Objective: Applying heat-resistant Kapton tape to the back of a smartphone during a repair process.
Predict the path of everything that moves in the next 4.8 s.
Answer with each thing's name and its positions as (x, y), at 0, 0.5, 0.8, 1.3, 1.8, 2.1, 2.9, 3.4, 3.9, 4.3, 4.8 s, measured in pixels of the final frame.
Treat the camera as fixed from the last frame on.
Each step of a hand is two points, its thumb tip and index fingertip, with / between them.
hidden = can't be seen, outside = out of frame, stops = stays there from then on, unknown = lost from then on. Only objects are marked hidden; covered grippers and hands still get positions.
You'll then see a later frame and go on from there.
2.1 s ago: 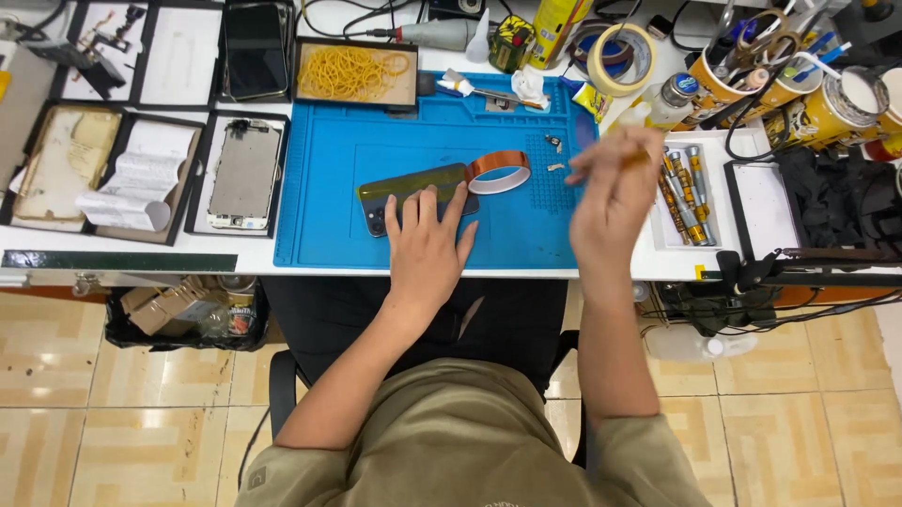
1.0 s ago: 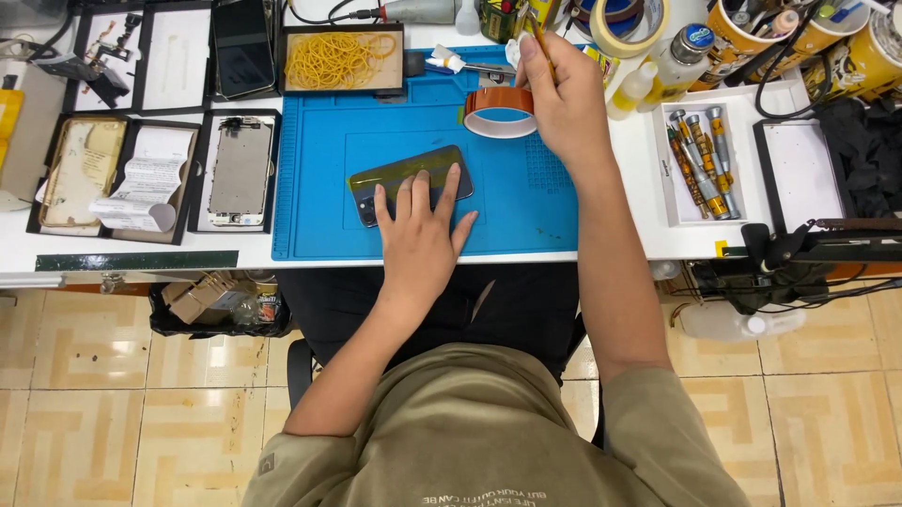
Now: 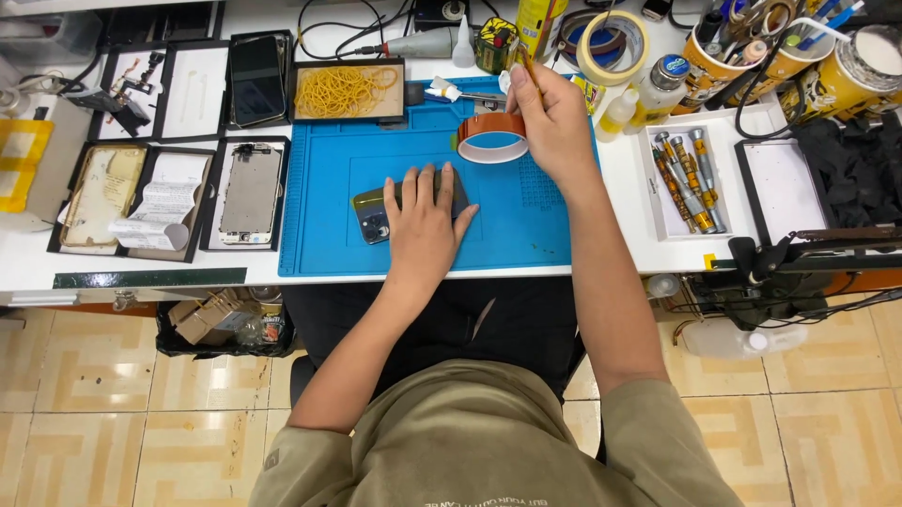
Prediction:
roll of amber Kapton tape: (493, 138) (492, 140) (490, 141) (488, 146) (477, 169) (470, 168) (460, 174) (448, 174) (454, 183) (424, 179) (454, 185)
craft knife with amber handle: (530, 72) (528, 73) (525, 73) (520, 77) (508, 97) (501, 113) (489, 130) (467, 152) (486, 143) (473, 157) (483, 143)
left hand: (477, 206)/(447, 166) (469, 213)/(447, 169) (464, 218)/(415, 178) (467, 231)/(433, 178) (403, 175)/(429, 166) (427, 176)/(433, 173) (408, 167)/(420, 162) (419, 172)/(420, 161) (419, 183)/(427, 184) (404, 177)/(417, 175) (391, 205)/(397, 210)
right hand: (515, 71)/(509, 106) (514, 71)/(508, 107) (511, 74)/(505, 110) (505, 77)/(498, 113) (491, 102)/(487, 138) (485, 108)/(481, 145) (468, 120)/(475, 152) (451, 141)/(464, 160) (460, 135)/(471, 165) (445, 147)/(441, 159) (455, 168)/(476, 182)

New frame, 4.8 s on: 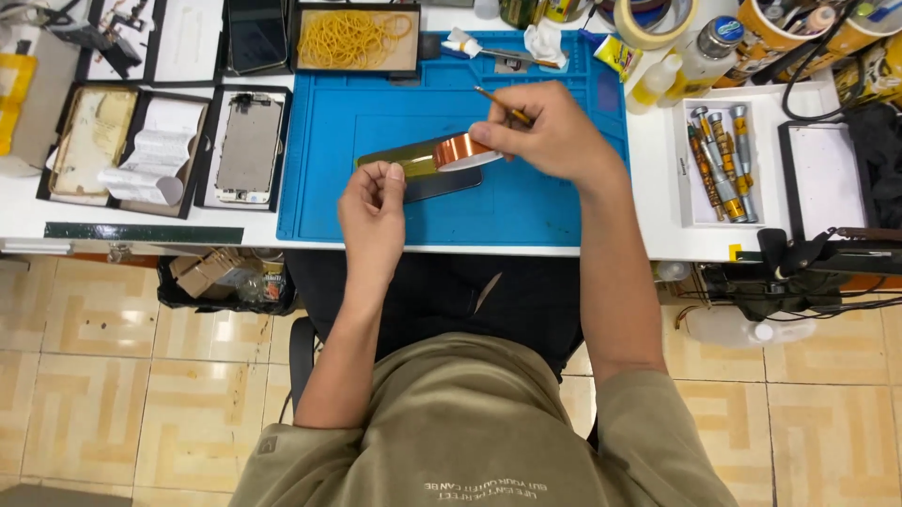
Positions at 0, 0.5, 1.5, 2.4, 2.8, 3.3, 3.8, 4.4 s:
roll of amber Kapton tape: (468, 151) (473, 164) (468, 161) (498, 155) (493, 154) (483, 158) (496, 150) (502, 149)
craft knife with amber handle: (505, 106) (489, 115) (463, 126) (505, 105) (499, 110) (505, 144) (517, 118) (533, 111)
left hand: (398, 169)/(404, 175) (396, 186)/(398, 197) (385, 186)/(372, 184) (443, 226)/(397, 171) (461, 227)/(415, 171) (482, 232)/(449, 168) (485, 233)/(450, 168) (506, 224)/(452, 165)
right hand: (472, 132)/(494, 149) (458, 146)/(501, 150) (436, 161)/(481, 160) (474, 140)/(522, 143) (468, 134)/(510, 139) (484, 163)/(494, 139) (492, 132)/(519, 143) (503, 115)/(501, 104)

